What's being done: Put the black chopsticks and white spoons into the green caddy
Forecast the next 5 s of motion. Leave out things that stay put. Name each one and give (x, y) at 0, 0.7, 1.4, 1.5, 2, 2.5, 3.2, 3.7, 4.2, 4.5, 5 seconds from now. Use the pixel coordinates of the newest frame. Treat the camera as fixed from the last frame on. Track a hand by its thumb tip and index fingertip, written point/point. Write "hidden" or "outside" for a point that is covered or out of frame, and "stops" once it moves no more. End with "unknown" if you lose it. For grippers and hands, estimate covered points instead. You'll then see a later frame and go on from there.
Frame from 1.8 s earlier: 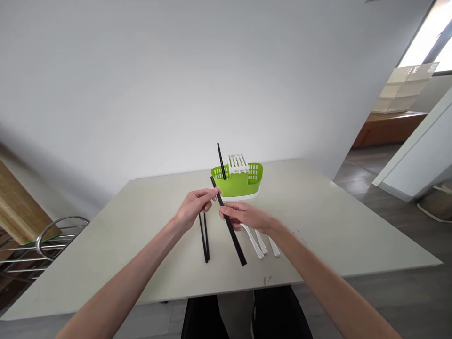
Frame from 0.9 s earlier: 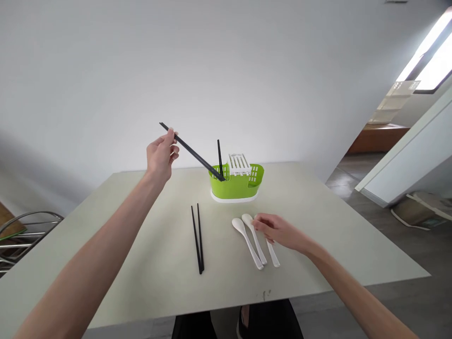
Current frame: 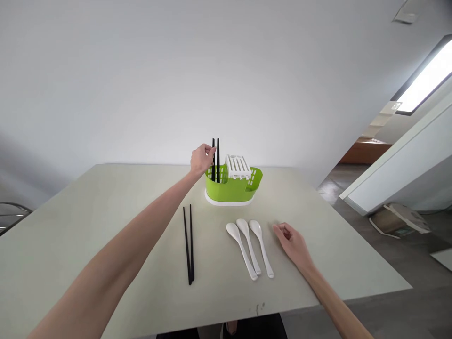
pair of black chopsticks: (189, 244) (189, 244) (173, 225) (149, 243) (171, 242) (189, 229) (179, 186) (202, 152) (208, 159) (206, 160) (210, 161)
left hand: (217, 147)/(214, 152) (195, 212)/(185, 205) (164, 240)/(167, 238) (162, 241)/(165, 240) (179, 233)/(176, 239) (188, 224)/(190, 223) (166, 173)/(167, 177) (204, 144)/(201, 147) (210, 158)/(208, 161) (210, 160)/(205, 161) (186, 200)/(182, 205)
right hand: (273, 226)/(279, 238) (274, 229)/(278, 240) (276, 230)/(277, 239) (275, 230)/(277, 238) (265, 233)/(265, 243) (199, 266)/(189, 269) (266, 240)/(254, 237) (293, 235)/(289, 237) (293, 234)/(289, 237) (292, 235)/(288, 237) (285, 240)/(282, 242)

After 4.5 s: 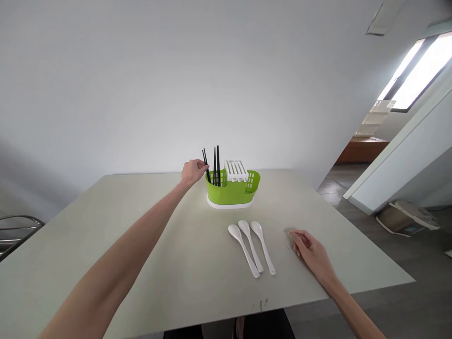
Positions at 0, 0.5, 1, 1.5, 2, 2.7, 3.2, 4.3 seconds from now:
white spoon: (263, 246) (263, 246) (268, 247) (244, 284) (210, 203) (212, 176) (210, 180) (210, 180)
white spoon: (251, 244) (251, 244) (251, 244) (251, 244) (251, 244) (251, 244) (251, 244) (230, 261)
left hand: (211, 166)/(206, 167) (190, 204)/(186, 210) (162, 232)/(162, 242) (215, 274)/(223, 250) (165, 211)/(197, 195) (191, 179)/(207, 174) (187, 187)/(192, 174) (213, 267)/(219, 274)
right hand: (292, 233)/(289, 237) (285, 239)/(284, 241) (265, 244)/(273, 254) (236, 281)/(250, 297) (275, 245)/(266, 242) (290, 239)/(285, 239) (269, 238)/(267, 241) (228, 272)/(247, 286)

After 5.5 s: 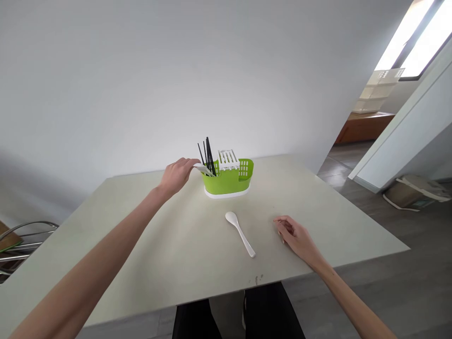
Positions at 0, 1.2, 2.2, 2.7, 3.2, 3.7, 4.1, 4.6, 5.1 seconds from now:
white spoon: (240, 232) (233, 230) (184, 164) (205, 164) (206, 171) (254, 163) stops
left hand: (191, 167)/(199, 164) (177, 213)/(181, 213) (163, 166)/(171, 159) (194, 163)/(201, 160) (207, 175)/(213, 172) (182, 200)/(182, 196) (172, 202)/(176, 204) (176, 204)/(178, 208) (177, 206)/(179, 209)
right hand: (277, 221)/(273, 224) (233, 236)/(235, 240) (253, 227)/(250, 219) (256, 226)/(252, 222) (256, 226)/(253, 223) (255, 227)/(253, 225) (243, 199)/(242, 179) (246, 195)/(245, 178) (272, 185)/(274, 169)

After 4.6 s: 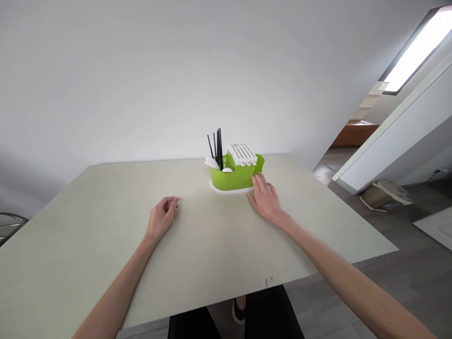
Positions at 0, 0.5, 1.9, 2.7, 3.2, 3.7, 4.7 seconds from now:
left hand: (178, 200)/(179, 203) (179, 201)/(180, 205) (180, 220)/(182, 222) (183, 220)/(184, 225) stops
right hand: (252, 193)/(252, 176) (276, 184)/(280, 168) unknown

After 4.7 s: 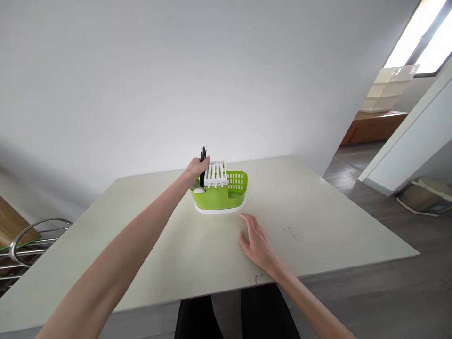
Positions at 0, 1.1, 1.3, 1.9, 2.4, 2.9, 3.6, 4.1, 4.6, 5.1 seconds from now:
bundle of black chopsticks: hidden (101, 252) (107, 252) (117, 256) (118, 243) (103, 266) stops
bunch of white spoons: (192, 191) (192, 191) (192, 191) (192, 191) (192, 191) (192, 191) (200, 183) (202, 184) (201, 183) (168, 164)
right hand: (243, 233)/(239, 215) (242, 239)/(237, 230) (242, 239)/(237, 230) (242, 239)/(237, 234) (241, 239)/(237, 235) (241, 239)/(236, 233) (241, 237)/(235, 233) (241, 236)/(235, 236) stops

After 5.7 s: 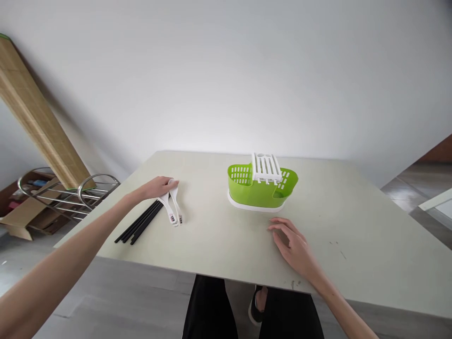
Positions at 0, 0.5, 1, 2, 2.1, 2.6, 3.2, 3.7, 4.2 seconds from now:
bunch of white spoons: (171, 202) (181, 209) (183, 209) (180, 206) stops
left hand: (180, 184)/(167, 190) (194, 190)/(185, 195) (193, 186)/(186, 185) (217, 225)/(215, 207) (211, 225)/(210, 209) (196, 227)/(199, 215) (193, 225)/(196, 213) (192, 224)/(194, 212) (172, 181)/(168, 170)
right hand: (275, 233)/(269, 232) (276, 232)/(270, 232) (276, 232)/(271, 232) (276, 213)/(275, 192) (269, 212)/(270, 192) (232, 194)/(229, 177) (210, 184)/(201, 170) (258, 209)/(254, 193) (290, 229)/(288, 212)

